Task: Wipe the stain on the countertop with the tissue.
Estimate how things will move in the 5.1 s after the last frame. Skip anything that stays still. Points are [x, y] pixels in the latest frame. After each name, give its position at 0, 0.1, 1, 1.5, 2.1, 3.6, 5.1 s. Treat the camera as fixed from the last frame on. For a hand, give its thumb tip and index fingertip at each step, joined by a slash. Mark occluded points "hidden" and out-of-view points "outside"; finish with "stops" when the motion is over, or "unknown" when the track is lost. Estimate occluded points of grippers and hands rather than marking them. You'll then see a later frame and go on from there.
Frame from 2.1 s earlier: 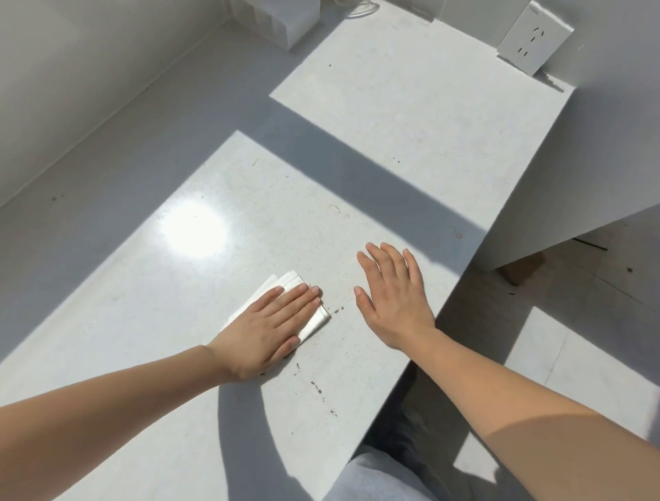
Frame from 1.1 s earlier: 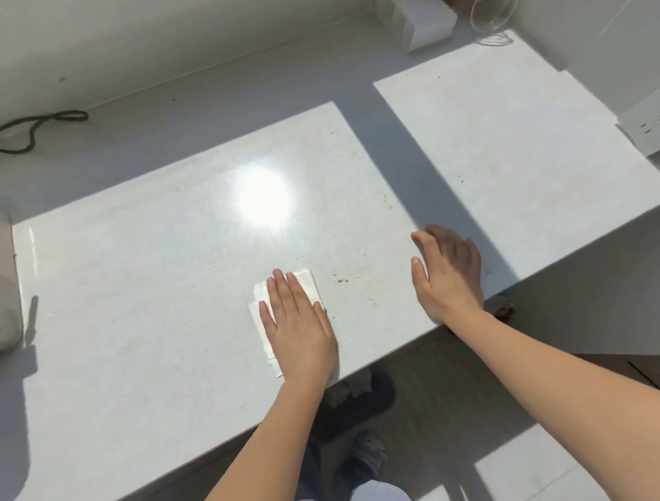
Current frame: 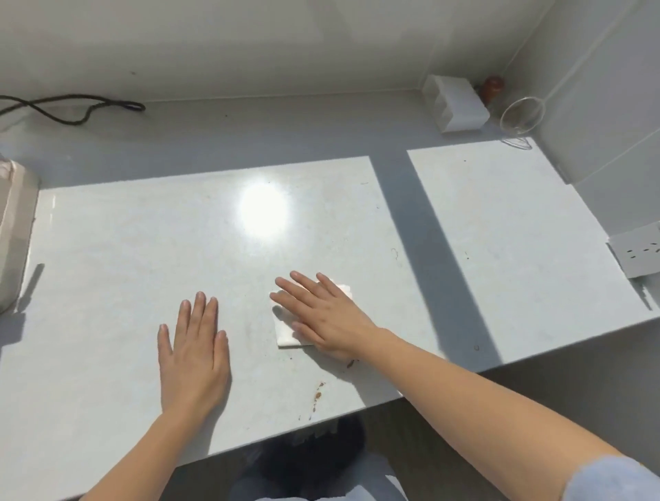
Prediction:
white folded tissue: [312, 316] [316, 303] [278, 315] [277, 284] [362, 221] [326, 361] [204, 350]
left hand: [215, 331]/[208, 298] [200, 343]/[187, 314] [185, 355]/[173, 331] [149, 374]/[104, 368] [156, 369]/[106, 367] [79, 377]/[54, 358] [70, 380]/[55, 356]
right hand: [296, 319]/[278, 293] [299, 308]/[283, 278] [265, 327]/[242, 297] [260, 291]/[250, 257] [354, 220]/[356, 196] [304, 346]/[312, 303] [181, 335]/[170, 296]

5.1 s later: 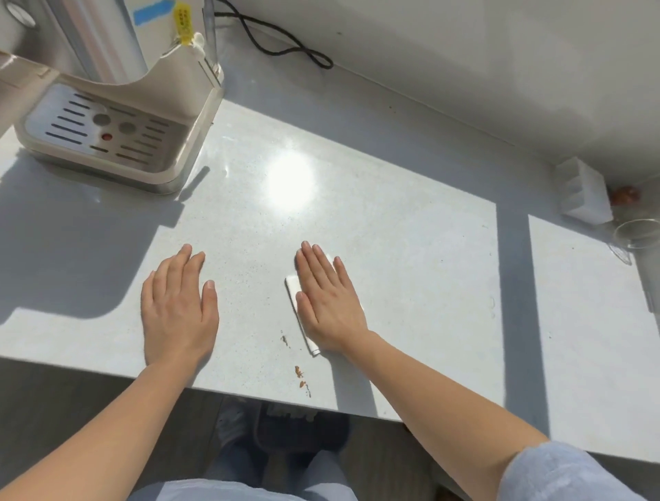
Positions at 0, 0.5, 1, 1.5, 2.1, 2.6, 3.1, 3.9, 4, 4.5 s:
white folded tissue: [318, 311] [390, 269] [439, 353] [422, 367] [378, 233] [284, 246] [365, 400] [256, 213] [239, 236] [257, 253]
right hand: [304, 289]/[306, 250] [388, 249]/[410, 229] [441, 334]/[464, 314] [417, 345]/[437, 318] [369, 216]/[383, 191] [269, 232]/[269, 196] [348, 377]/[364, 336] [235, 202]/[224, 169] [217, 232]/[195, 200] [376, 273]/[381, 245]

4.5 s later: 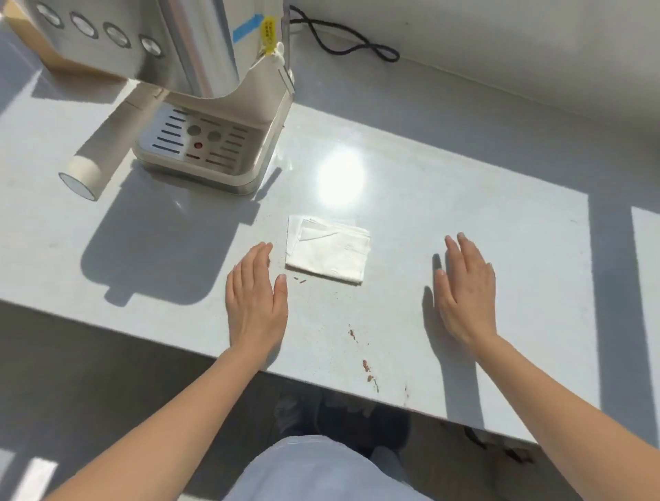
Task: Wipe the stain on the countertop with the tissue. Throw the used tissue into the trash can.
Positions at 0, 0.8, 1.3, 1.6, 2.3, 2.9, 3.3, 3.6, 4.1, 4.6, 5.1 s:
white folded tissue: [327, 249] [279, 233] [347, 317] [421, 377] [288, 315] [485, 406] [476, 419] [404, 402] [423, 459] [435, 393] [527, 429]
left hand: [278, 273]/[272, 242] [277, 239]/[281, 206] [346, 326]/[346, 286] [423, 387]/[423, 344] [290, 325]/[278, 286] [507, 419]/[497, 372] [446, 428]/[492, 401] [361, 439]/[414, 397] [399, 457]/[438, 443] [448, 366]/[461, 403] [317, 295]/[325, 279]
right hand: [446, 271]/[451, 242] [468, 310]/[475, 279] [467, 311]/[475, 277] [477, 320]/[477, 284] [485, 322]/[479, 287] [483, 324]/[478, 286] [502, 441]/[492, 397] [420, 435]/[418, 391] [416, 474]/[411, 430] [424, 397]/[438, 360] [518, 426]/[527, 430]

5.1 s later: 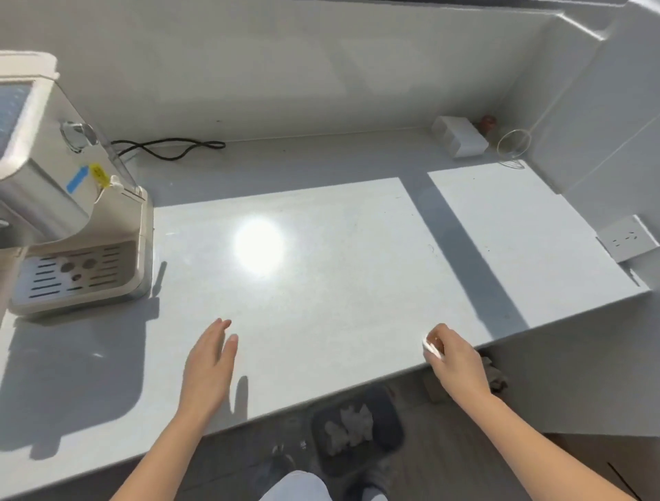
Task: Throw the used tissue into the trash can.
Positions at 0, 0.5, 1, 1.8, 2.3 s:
white folded tissue: [433, 347] [193, 420] [361, 369] [364, 452] [384, 468]
left hand: [233, 339]/[237, 325] [172, 378]/[166, 351] [172, 381]/[166, 353] [366, 473]/[364, 470] [382, 472]/[388, 497]
right hand: [426, 348]/[431, 347] [189, 422]/[189, 410] [354, 376]/[363, 373] [363, 445]/[364, 437] [389, 467]/[395, 463]

